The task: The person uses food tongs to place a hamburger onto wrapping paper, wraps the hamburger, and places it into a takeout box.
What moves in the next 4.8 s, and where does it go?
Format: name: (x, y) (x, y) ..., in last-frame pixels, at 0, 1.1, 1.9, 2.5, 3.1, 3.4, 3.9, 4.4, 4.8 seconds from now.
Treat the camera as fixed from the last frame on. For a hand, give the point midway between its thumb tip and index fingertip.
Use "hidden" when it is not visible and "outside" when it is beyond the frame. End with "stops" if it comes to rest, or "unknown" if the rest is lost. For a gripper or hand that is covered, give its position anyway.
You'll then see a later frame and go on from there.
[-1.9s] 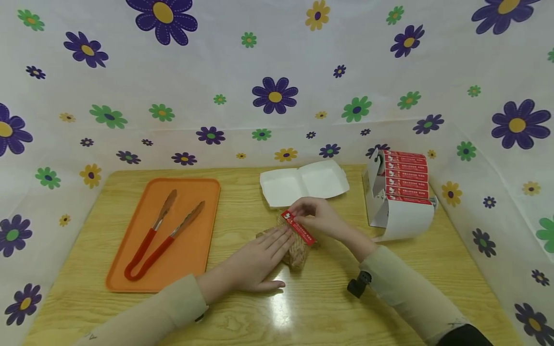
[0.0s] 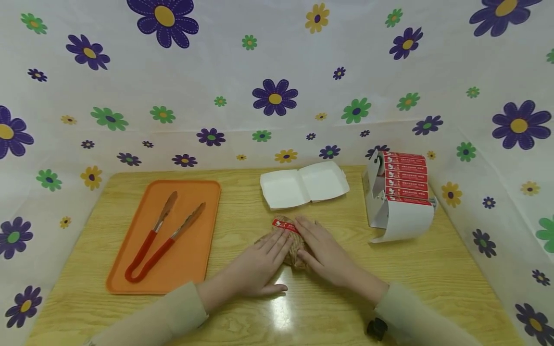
hamburger wrapped in brown paper: (287, 244) (274, 247) (266, 247) (264, 247) (260, 246) (260, 245) (259, 245) stops
red label sticker: (287, 227) (275, 234) (269, 233) (266, 233) (262, 232) (262, 231) (261, 230) stops
clamshell takeout box: (304, 185) (304, 185) (304, 185) (305, 184) (313, 197) (314, 205) (310, 212) (307, 211) (304, 209)
left hand: (291, 261) (276, 246) (264, 244) (262, 244) (258, 243) (258, 242) (257, 242) (256, 239) (255, 237)
right hand: (297, 233) (284, 241) (286, 203) (288, 207) (320, 224) (331, 233) (336, 236) (333, 232) (321, 226)

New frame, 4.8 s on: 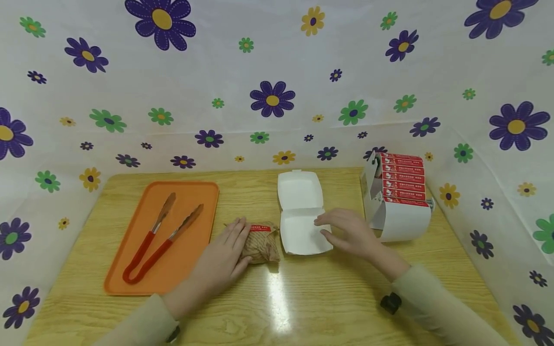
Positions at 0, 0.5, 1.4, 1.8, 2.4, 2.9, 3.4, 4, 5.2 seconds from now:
hamburger wrapped in brown paper: (255, 242) (252, 243) (251, 246) (250, 244) (270, 232) (305, 223) (306, 230) stops
red label sticker: (257, 228) (253, 229) (252, 231) (251, 231) (272, 218) (307, 211) (308, 218) stops
left hand: (253, 238) (245, 235) (243, 240) (243, 240) (262, 228) (296, 221) (295, 224) stops
right hand: (318, 227) (272, 230) (266, 244) (263, 242) (281, 230) (313, 224) stops

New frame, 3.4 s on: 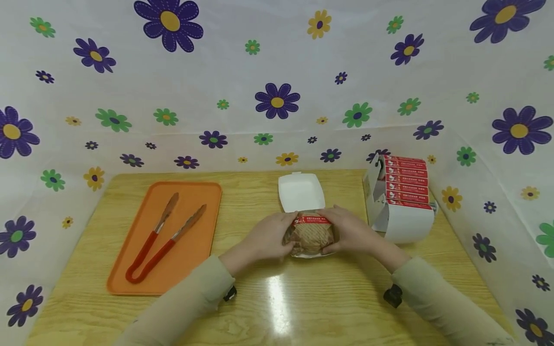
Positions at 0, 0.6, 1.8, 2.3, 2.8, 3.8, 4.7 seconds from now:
left hand: (298, 225) (296, 226) (296, 228) (297, 227) (288, 212) (283, 196) (290, 190)
right hand: (317, 231) (322, 227) (317, 228) (321, 226) (330, 205) (324, 193) (337, 188)

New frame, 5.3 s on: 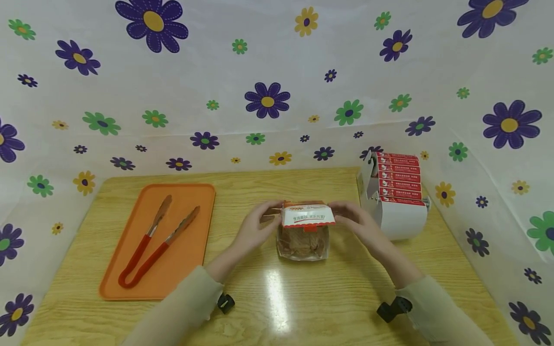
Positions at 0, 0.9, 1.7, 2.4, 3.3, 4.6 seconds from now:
hamburger wrapped in brown paper: (303, 240) (302, 256) hidden hidden hidden hidden
clamshell takeout box: (305, 229) (302, 235) (304, 235) (303, 236) (303, 233) (291, 237)
left hand: (285, 209) (288, 238) (291, 239) (290, 240) (301, 237) (283, 225)
right hand: (331, 209) (321, 243) (324, 240) (318, 247) (315, 243) (295, 228)

